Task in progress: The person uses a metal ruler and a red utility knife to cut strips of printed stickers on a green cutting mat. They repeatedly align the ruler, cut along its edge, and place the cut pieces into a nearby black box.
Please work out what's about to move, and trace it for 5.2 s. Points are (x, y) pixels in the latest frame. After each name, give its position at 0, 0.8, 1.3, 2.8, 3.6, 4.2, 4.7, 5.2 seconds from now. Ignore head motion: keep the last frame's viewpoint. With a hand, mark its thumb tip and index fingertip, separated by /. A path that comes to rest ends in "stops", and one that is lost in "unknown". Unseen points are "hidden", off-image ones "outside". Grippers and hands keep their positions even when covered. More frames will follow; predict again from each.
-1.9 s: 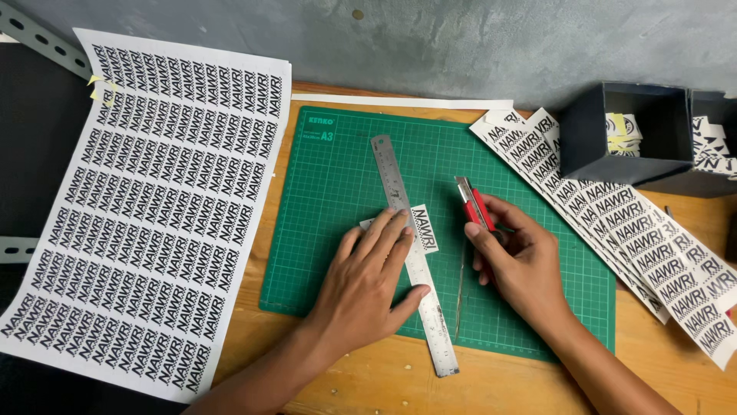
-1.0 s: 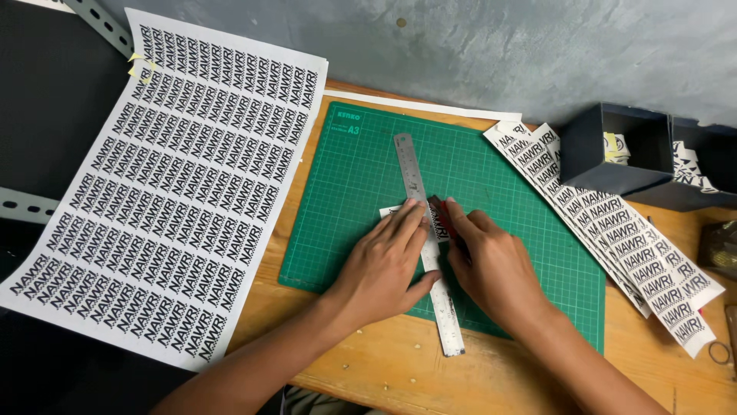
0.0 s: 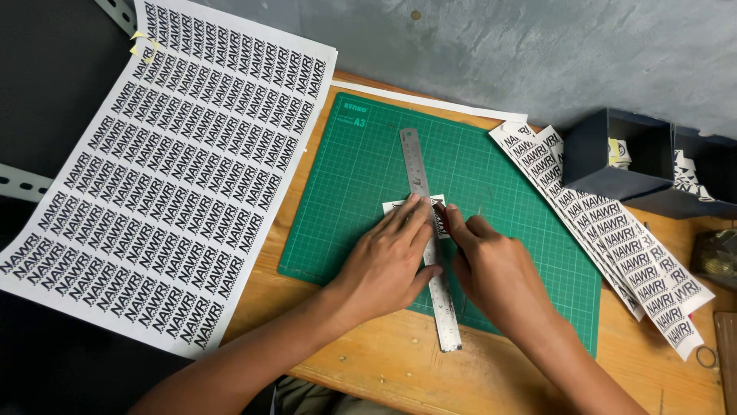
red utility knife: (451, 231) (478, 273) (478, 266) (482, 255) (476, 254) (504, 254) (564, 241) (685, 228)
single NAWRI sticker: (441, 217) (441, 217) (441, 217) (448, 211) (441, 214) (472, 211) (524, 200) (709, 166)
left hand: (437, 273)/(428, 225) (439, 270)/(430, 220) (439, 272)/(430, 220) (439, 271)/(435, 215) (439, 272)/(437, 208) (440, 271)/(437, 210) (495, 314)/(523, 224) (635, 244)/(719, 180)
right hand: (467, 252)/(447, 212) (479, 291)/(473, 247) (481, 286)/(474, 234) (481, 269)/(456, 217) (473, 263)/(447, 210) (495, 260)/(480, 213) (544, 261)/(546, 210) (679, 228)/(702, 180)

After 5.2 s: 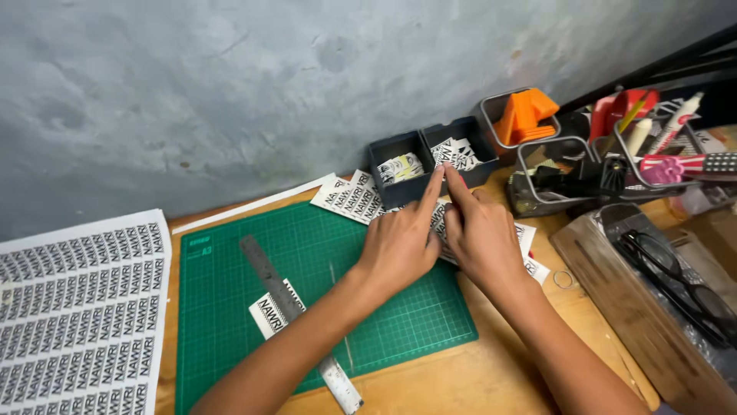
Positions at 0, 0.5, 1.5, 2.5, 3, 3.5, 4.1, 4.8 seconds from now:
red utility knife: (457, 205) (465, 195) (351, 291) (344, 297) (319, 277) stops
short NAWRI sticker strip: (276, 310) (276, 310) (280, 308) (290, 299) stops
left hand: (430, 237)/(440, 167) (437, 223)/(449, 156) (302, 327)/(268, 283) (309, 330)/(278, 281) (314, 339)/(276, 282) (309, 334)/(273, 277) (311, 335)/(278, 277) (314, 339)/(278, 279)
right hand: (452, 208)/(444, 167) (457, 201)/(455, 159) (356, 305)/(337, 265) (347, 308)/(329, 272) (315, 289)/(306, 251) stops

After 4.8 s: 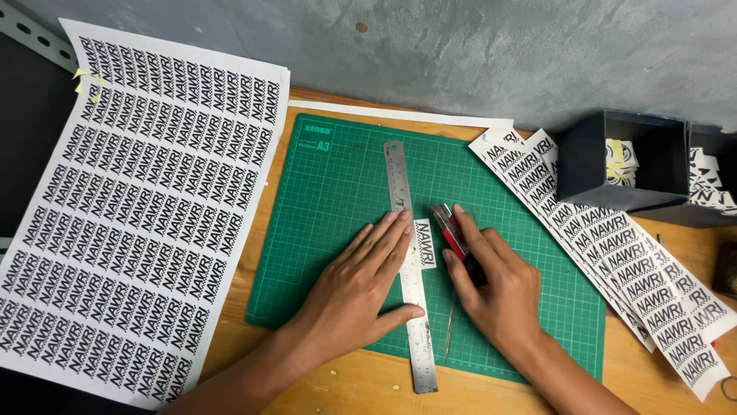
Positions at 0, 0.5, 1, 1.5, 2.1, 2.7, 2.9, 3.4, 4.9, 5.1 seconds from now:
left hand: (426, 311)/(416, 228) (426, 312)/(415, 236) (423, 305)/(413, 242) (423, 304)/(414, 241) (423, 303)/(414, 242) (423, 304)/(413, 243) (421, 305)/(413, 241) (421, 305)/(413, 246) stops

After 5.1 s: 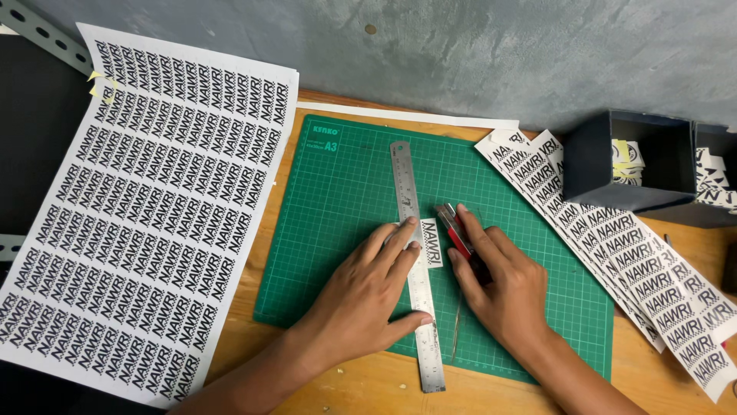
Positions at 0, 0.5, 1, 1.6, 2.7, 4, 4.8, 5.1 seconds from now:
red utility knife: (461, 242) (460, 241) (459, 242) (459, 241) (443, 249) (443, 272) (479, 290) (472, 288)
right hand: (454, 251)/(460, 208) (454, 249)/(459, 207) (454, 250)/(460, 208) (453, 250)/(459, 208) (447, 270)/(444, 226) (457, 295)/(441, 248) (481, 311)/(477, 262) (479, 312)/(458, 249)

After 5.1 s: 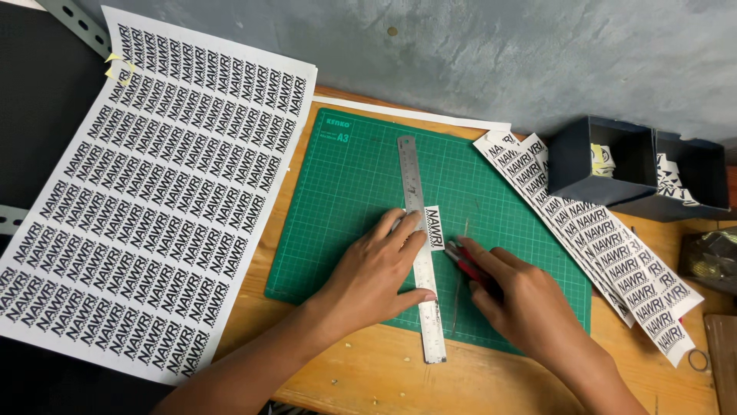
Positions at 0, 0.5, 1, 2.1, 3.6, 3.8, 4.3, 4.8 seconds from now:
metal ruler: (420, 250) (421, 250) (421, 249) (435, 254) (443, 259) (443, 259) (431, 260) (408, 257)
red utility knife: (472, 270) (470, 263) (469, 261) (514, 254) (606, 238) (538, 250) (480, 254) (481, 255)
single NAWRI sticker: (434, 228) (433, 227) (435, 225) (494, 200) hidden hidden hidden hidden
left hand: (433, 295)/(420, 243) (435, 295)/(423, 241) (437, 294)/(422, 240) (482, 304)/(491, 226) (572, 261)/(627, 193) (505, 266)/(534, 206) (434, 281)/(415, 222) (409, 286)/(406, 222)
right hand: (478, 292)/(460, 235) (464, 297)/(443, 245) (459, 294)/(444, 241) (494, 282)/(493, 222) (601, 254)/(621, 201) (538, 268)/(543, 211) (480, 271)/(481, 228) (477, 268)/(483, 224)

